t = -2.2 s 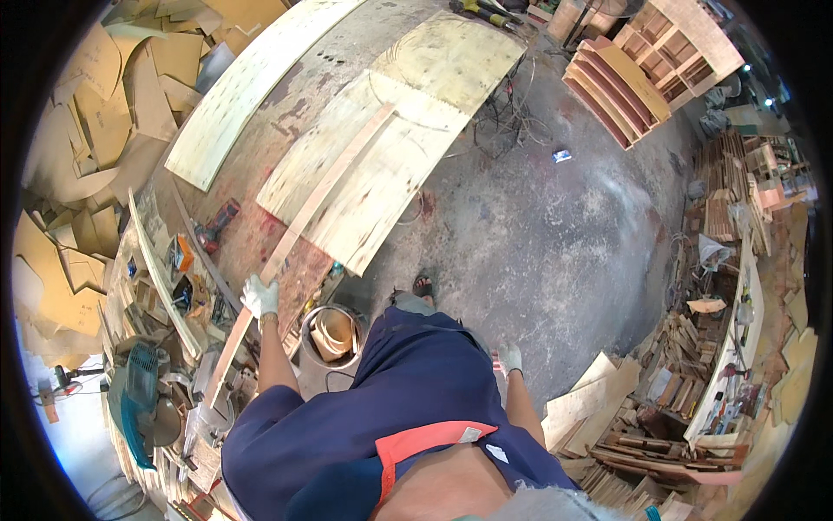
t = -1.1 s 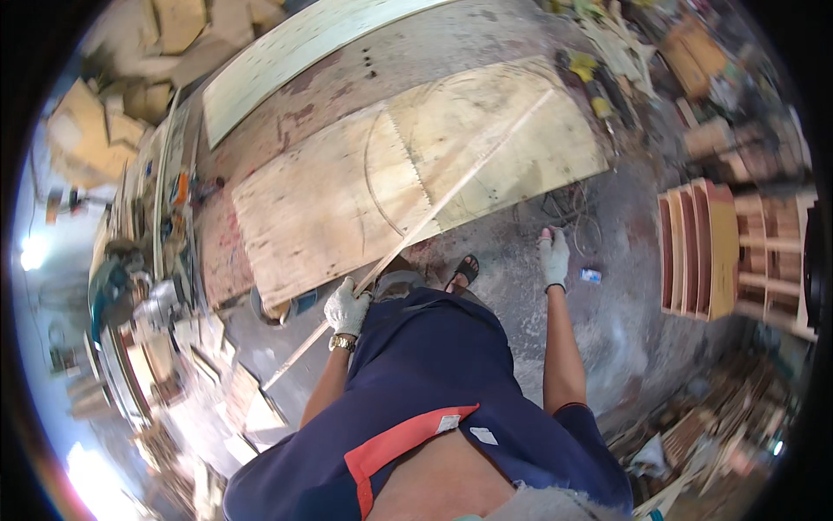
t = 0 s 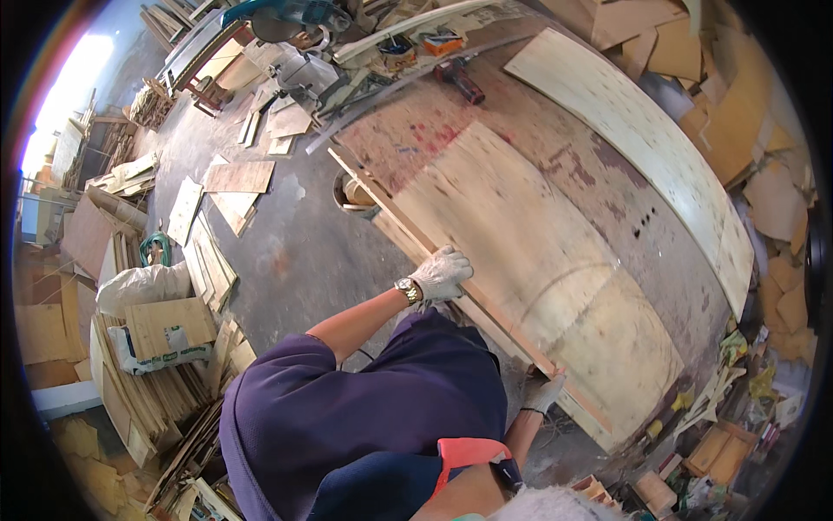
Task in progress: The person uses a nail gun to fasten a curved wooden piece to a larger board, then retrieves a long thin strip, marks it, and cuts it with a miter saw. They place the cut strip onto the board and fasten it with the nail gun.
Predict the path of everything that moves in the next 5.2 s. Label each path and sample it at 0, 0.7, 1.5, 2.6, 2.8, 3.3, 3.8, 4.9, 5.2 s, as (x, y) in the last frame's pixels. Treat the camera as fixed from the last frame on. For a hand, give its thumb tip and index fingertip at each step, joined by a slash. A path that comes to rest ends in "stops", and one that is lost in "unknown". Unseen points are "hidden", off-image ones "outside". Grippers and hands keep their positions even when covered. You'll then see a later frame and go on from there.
long reddish-tan wood strip: (466, 289) (442, 282) (463, 281) (470, 288) (456, 275) (435, 137) (413, 100) (435, 98) (435, 98)
long pale wood strip: (410, 23) (430, 17) (526, 27) (613, 232) (617, 225) stops
large seamed plywood board: (553, 280) (553, 280) (553, 280) (553, 280) (553, 280) (553, 280) (553, 280) (547, 345) (567, 342)
left hand: (456, 293)/(461, 278) (386, 52)/(387, 53) (402, 67)/(412, 64) (528, 151)/(536, 135) (474, 244)/(485, 229) (407, 165)/(406, 155) (385, 132)/(381, 116) (413, 291)/(416, 290) (429, 233)/(440, 246)
right hand: (567, 367)/(552, 358) (538, 345)/(532, 342) (536, 335)/(526, 337) (539, 335)/(523, 335) (535, 331)/(522, 328) (515, 233)/(508, 240) (526, 309)/(523, 309) (605, 463)/(594, 459) (675, 463)/(657, 458)

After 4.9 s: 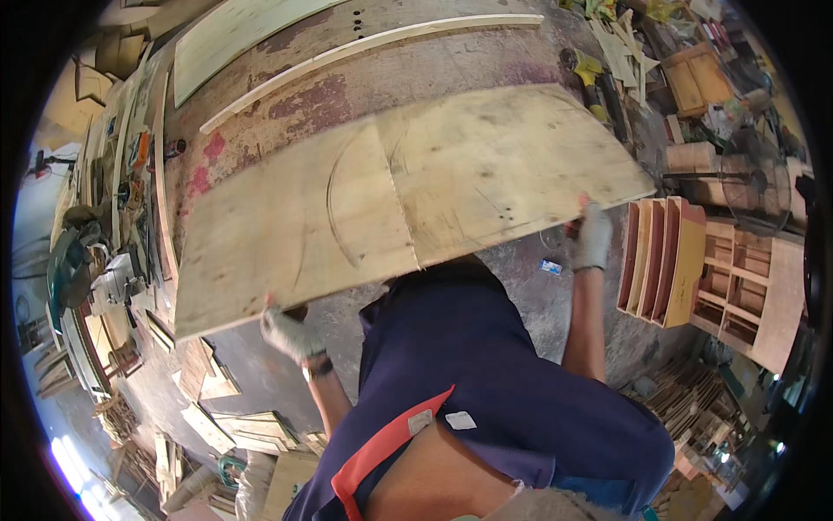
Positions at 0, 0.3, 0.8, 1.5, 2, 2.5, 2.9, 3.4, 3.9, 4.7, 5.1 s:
long reddish-tan wood strip: (161, 195) (161, 195) (161, 195) (161, 195) (161, 195) (161, 195) (161, 195) (161, 195) (163, 238) (199, 188) (390, 168)
large seamed plywood board: (397, 189) (375, 179) (397, 131) (357, 195) (366, 113) (373, 112) (377, 121) (374, 112) (372, 100) stops
left hand: (264, 295)/(271, 289) (177, 280)/(196, 272) (148, 223)/(158, 220) (169, 275)/(163, 290) (162, 236)/(167, 239) (174, 210)/(188, 214) (179, 211)/(196, 217) (187, 211)/(188, 217) (186, 252)/(172, 261) (213, 216)/(210, 209) (350, 212)/(349, 202)
right hand: (587, 193)/(577, 201) (633, 115)/(615, 132) (629, 129)/(618, 121) (618, 129)/(604, 118) (589, 86)/(583, 104) (570, 81)/(571, 100) (572, 90)/(572, 112) (580, 94)/(581, 96) (539, 144)/(533, 151) (486, 139)/(493, 138) (527, 142)/(543, 142)

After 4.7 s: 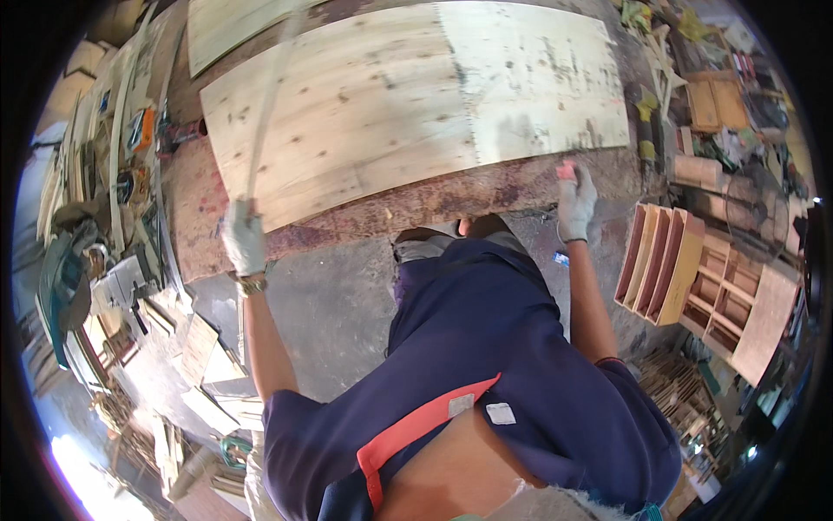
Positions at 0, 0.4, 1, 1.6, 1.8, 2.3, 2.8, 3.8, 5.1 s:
long reddish-tan wood strip: (251, 189) (527, 201) (549, 187) (507, 186) (505, 186) (541, 174) (574, 176) (570, 179) (554, 177)
left hand: (253, 213)/(248, 205) (424, 219)/(425, 209) (437, 199)/(439, 191) (441, 200)/(441, 192) (442, 201)/(442, 192) (438, 196)/(432, 190) (432, 201)/(427, 195) (445, 209)/(433, 225) (334, 223)/(362, 200)
right hand: (568, 169)/(569, 165) (590, 167)/(598, 166) (562, 166)/(567, 163) (608, 163)/(603, 166) (582, 166)/(582, 160) (581, 172)/(580, 159) (568, 174)/(568, 166) (598, 169)/(597, 157) (607, 153)/(600, 145)

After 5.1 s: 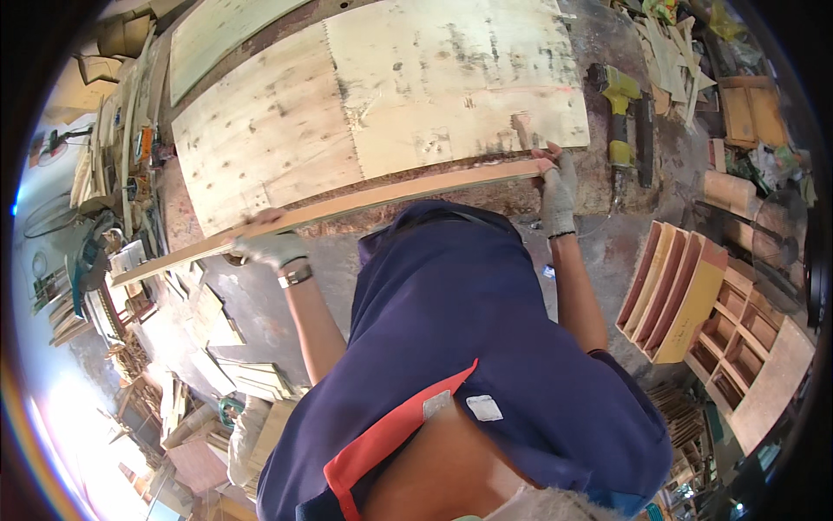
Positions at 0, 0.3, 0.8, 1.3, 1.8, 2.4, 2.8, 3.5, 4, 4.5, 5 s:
long reddish-tan wood strip: (332, 206) (397, 199) (399, 191) (386, 192) (374, 200) (369, 204) (375, 204) (372, 204) (369, 203) (358, 201) (367, 199)
left hand: (227, 237)/(247, 219) (347, 201)/(354, 204) (364, 192)/(366, 202) (357, 193)/(369, 205) (253, 227)/(258, 234) (215, 230)/(213, 232) (211, 231)/(213, 234) (207, 237)/(211, 234) (212, 239)/(213, 232) (217, 246)/(208, 233) (219, 236)/(219, 233)
right hand: (546, 156)/(544, 146) (582, 154)/(579, 155) (584, 149)/(587, 152) (593, 124)/(595, 128) (593, 125)/(601, 128) (587, 134)/(603, 142) (589, 128)/(609, 145) (592, 122)/(598, 134) (601, 114)/(601, 130) (603, 107)/(609, 130) (604, 107)/(607, 128)

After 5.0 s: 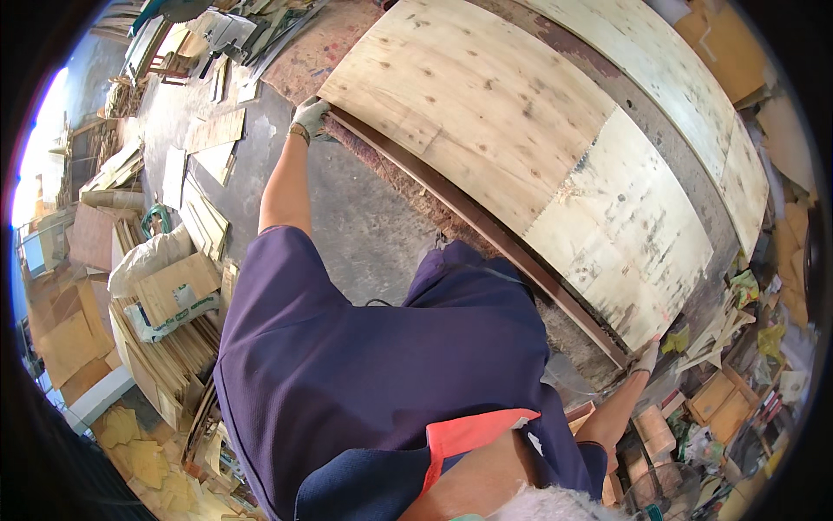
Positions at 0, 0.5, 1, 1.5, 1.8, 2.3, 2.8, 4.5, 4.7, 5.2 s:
long reddish-tan wood strip: (488, 231) (487, 229) (492, 222) (495, 228) (503, 235) (504, 233) (503, 231) (542, 279) (582, 296) (593, 309)
large seamed plywood board: (560, 169) (561, 170) (561, 170) (557, 174) (560, 176) (562, 174) (559, 173) (628, 222) stops
left hand: (327, 102)/(329, 100) (327, 104)/(330, 94) (315, 95)/(322, 88) (324, 95)/(331, 90) (319, 90)/(319, 86) (309, 83)/(311, 87) (313, 90)/(314, 88) (620, 340)/(643, 340) (617, 326)/(635, 329) (617, 326)/(629, 325)
right hand: (659, 333)/(647, 345) (662, 331)/(652, 347) (659, 333)/(648, 340) (653, 334)/(643, 335) (648, 334)/(638, 349) (643, 338)/(637, 343) (642, 341)/(637, 346) (617, 332)/(626, 329) (613, 330)/(617, 323) (617, 337)/(618, 332)

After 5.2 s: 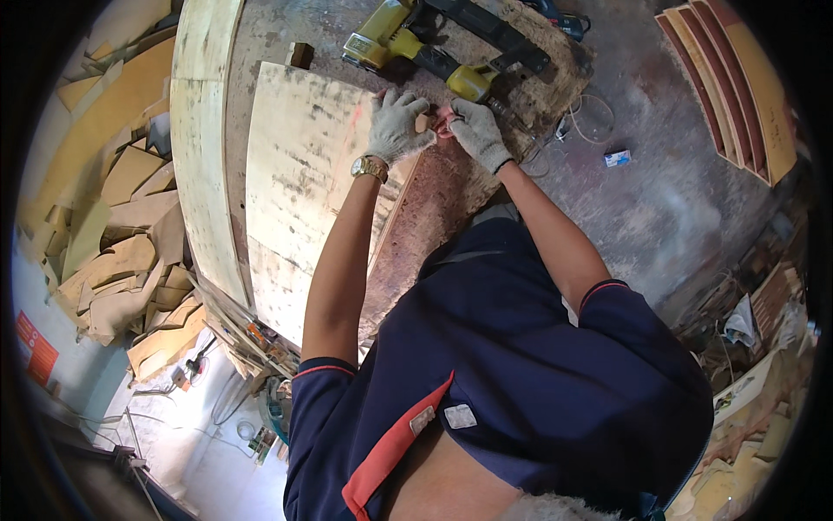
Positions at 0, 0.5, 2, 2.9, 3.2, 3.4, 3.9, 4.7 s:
long reddish-tan wood strip: (388, 224) (384, 229) (374, 240) (379, 243) (379, 244) (380, 239) (420, 160) (371, 276)
yellow and black nail gun: (432, 47) (432, 47) (432, 47) (432, 47) (432, 47) (432, 47) (432, 47) (423, 32)
left hand: (428, 134)/(425, 109) (433, 132)/(429, 106) (429, 130)/(418, 110) (428, 139)/(427, 116) (431, 136)/(427, 112) (439, 130)/(418, 95) (419, 160)/(392, 130) (426, 145)/(399, 117)
right hand: (449, 120)/(442, 120) (443, 128)/(438, 123) (449, 125)/(445, 118) (447, 133)/(448, 128) (446, 132)/(450, 130) (450, 128)/(454, 128) (450, 132)/(437, 119) (429, 63)/(422, 9)

